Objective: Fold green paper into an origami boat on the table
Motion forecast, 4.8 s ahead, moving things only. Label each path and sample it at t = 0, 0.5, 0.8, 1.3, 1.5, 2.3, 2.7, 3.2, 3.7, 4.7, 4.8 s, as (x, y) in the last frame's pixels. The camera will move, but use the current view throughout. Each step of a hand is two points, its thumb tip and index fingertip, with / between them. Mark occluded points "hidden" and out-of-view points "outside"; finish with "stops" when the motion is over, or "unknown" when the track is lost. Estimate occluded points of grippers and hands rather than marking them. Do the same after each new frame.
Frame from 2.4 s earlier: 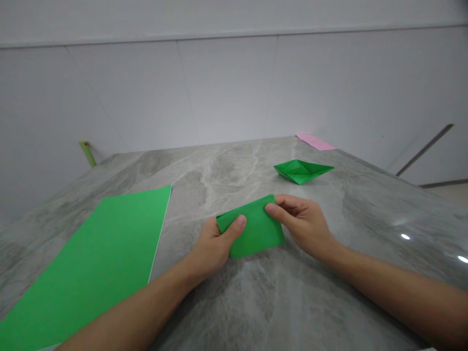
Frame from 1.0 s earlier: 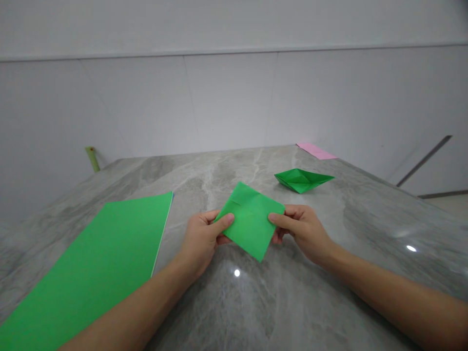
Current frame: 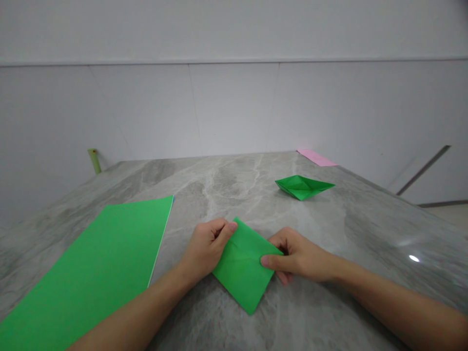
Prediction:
folded green paper: (245, 265) (248, 262) (243, 258) (249, 221) (251, 221) (246, 247) (243, 247) (242, 243) (244, 247) (248, 246) (248, 245)
left hand: (235, 224)/(221, 243) (233, 223)/(223, 245) (230, 219)/(220, 239) (227, 208)/(234, 227) (254, 236)/(257, 235) (254, 262)/(246, 234) (257, 271)/(242, 234) (250, 270)/(245, 235) (253, 275)/(245, 234) (250, 248)/(247, 223) (247, 244)/(247, 222)
right hand: (259, 263)/(283, 281) (259, 243)/(279, 267) (254, 245)/(270, 268) (263, 224)/(268, 244) (255, 242)/(262, 246) (259, 249)/(247, 226) (252, 263)/(239, 238) (251, 270)/(236, 247) (246, 246)/(240, 223) (261, 259)/(248, 234) (261, 256)/(247, 233)

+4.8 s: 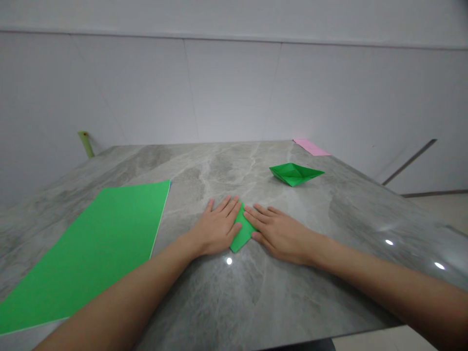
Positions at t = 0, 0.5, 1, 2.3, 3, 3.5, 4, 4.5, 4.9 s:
folded green paper: (241, 225) (239, 222) (236, 221) (246, 229) (245, 218) (249, 220) (249, 220) (249, 219) (253, 220)
left hand: (241, 224)/(241, 206) (233, 238)/(240, 214) (239, 244)/(243, 213) (223, 200)/(229, 202) (239, 213)/(231, 216) (237, 208)/(228, 217) (241, 213)/(236, 202) (239, 207)/(240, 199) (242, 212)/(250, 211)
right hand: (252, 234)/(241, 215) (249, 228)/(241, 220) (246, 240)/(233, 226) (249, 214)/(263, 226) (254, 206)/(255, 214) (256, 205)/(257, 215) (258, 204)/(257, 214) (258, 202)/(259, 214) (261, 203)/(262, 213)

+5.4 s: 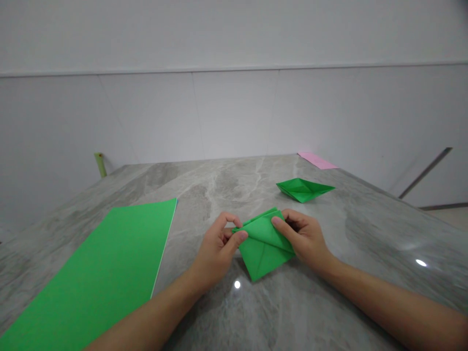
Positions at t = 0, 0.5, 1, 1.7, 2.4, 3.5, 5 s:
folded green paper: (263, 244) (264, 240) (264, 240) (263, 243) (263, 246) (267, 245) (262, 290)
left hand: (247, 232)/(241, 228) (244, 228)/(233, 233) (244, 231)/(239, 222) (248, 233)/(257, 236) (250, 235)/(258, 235) (246, 233)/(259, 230) (253, 252)/(237, 267)
right hand: (272, 219)/(279, 234) (273, 220)/(280, 233) (272, 219)/(281, 233) (273, 220)/(283, 236) (270, 222)/(274, 233) (274, 219)/(284, 232) (255, 251)/(274, 263)

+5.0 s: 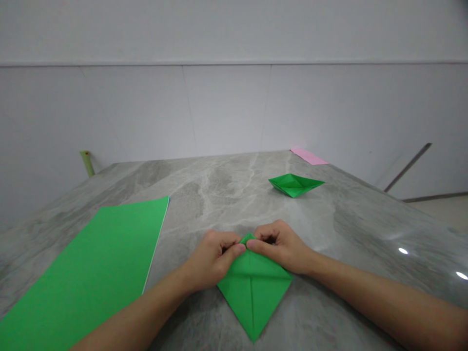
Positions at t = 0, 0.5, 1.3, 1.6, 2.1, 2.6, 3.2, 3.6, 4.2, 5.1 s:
folded green paper: (253, 284) (247, 289) (237, 270) (239, 268) (243, 269) (244, 271) (248, 269) (250, 261) (247, 256) (241, 241)
left hand: (244, 247)/(229, 262) (247, 248)/(236, 261) (235, 231)/(230, 244) (234, 229)/(230, 241) (244, 231)/(237, 241) (250, 236)/(240, 241) (247, 228)/(239, 240) (250, 255)/(248, 254) (249, 251)/(242, 257) (237, 246)/(230, 253)
right hand: (246, 246)/(265, 257) (244, 264)/(268, 268) (242, 257)/(252, 258) (241, 252)/(258, 254) (243, 256)/(251, 258) (244, 255)/(245, 257) (244, 251)/(248, 254) (247, 247)/(252, 249) (247, 249)/(246, 240) (255, 227)/(251, 220)

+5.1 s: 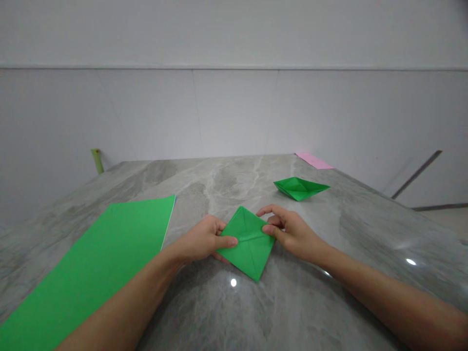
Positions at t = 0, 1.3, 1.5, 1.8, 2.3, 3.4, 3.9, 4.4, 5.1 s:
folded green paper: (247, 242) (256, 247) (256, 242) (253, 237) (237, 227) (252, 216) (250, 230) (260, 235) (256, 239)
left hand: (244, 245)/(236, 253) (254, 235)/(244, 247) (250, 226)/(243, 243) (236, 210)/(242, 232) (215, 196)/(224, 219) (228, 205)/(240, 212) (246, 224)/(250, 222) (254, 235)/(257, 238) (250, 225)/(251, 241)
right hand: (261, 229)/(257, 221) (252, 242)/(254, 231) (253, 239)/(254, 228) (255, 240)/(252, 222) (256, 236)/(259, 227) (271, 212)/(273, 213) (265, 221)/(259, 213) (261, 227)/(258, 229) (258, 232)/(245, 229)

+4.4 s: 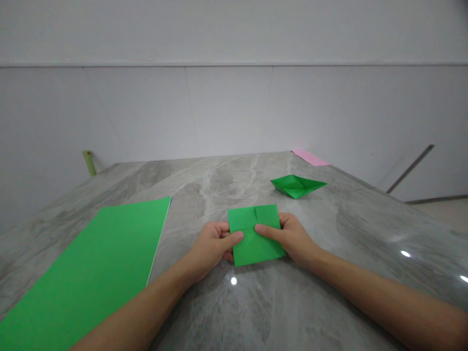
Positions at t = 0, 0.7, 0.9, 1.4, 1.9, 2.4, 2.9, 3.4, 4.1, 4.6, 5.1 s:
folded green paper: (256, 235) (252, 240) (247, 242) (247, 243) (249, 245) (251, 244) (248, 242) (247, 240) (246, 235) (246, 240) (253, 245)
left hand: (249, 235)/(253, 238) (245, 225)/(247, 241) (242, 221)/(244, 237) (231, 212)/(232, 229) (231, 219)/(230, 217) (236, 221)/(234, 222) (239, 221)/(238, 229) (238, 218)/(243, 226) (239, 222)/(252, 224) (252, 237)/(251, 221) (256, 246)/(258, 224)
right hand: (257, 227)/(254, 229) (254, 232)/(241, 229) (257, 244)/(236, 218) (251, 237)/(236, 225) (253, 239)/(237, 225) (260, 241)/(238, 220) (265, 248)/(235, 221) (265, 247)/(233, 221) (257, 247)/(234, 218) (251, 242)/(238, 213) (255, 230)/(241, 208)

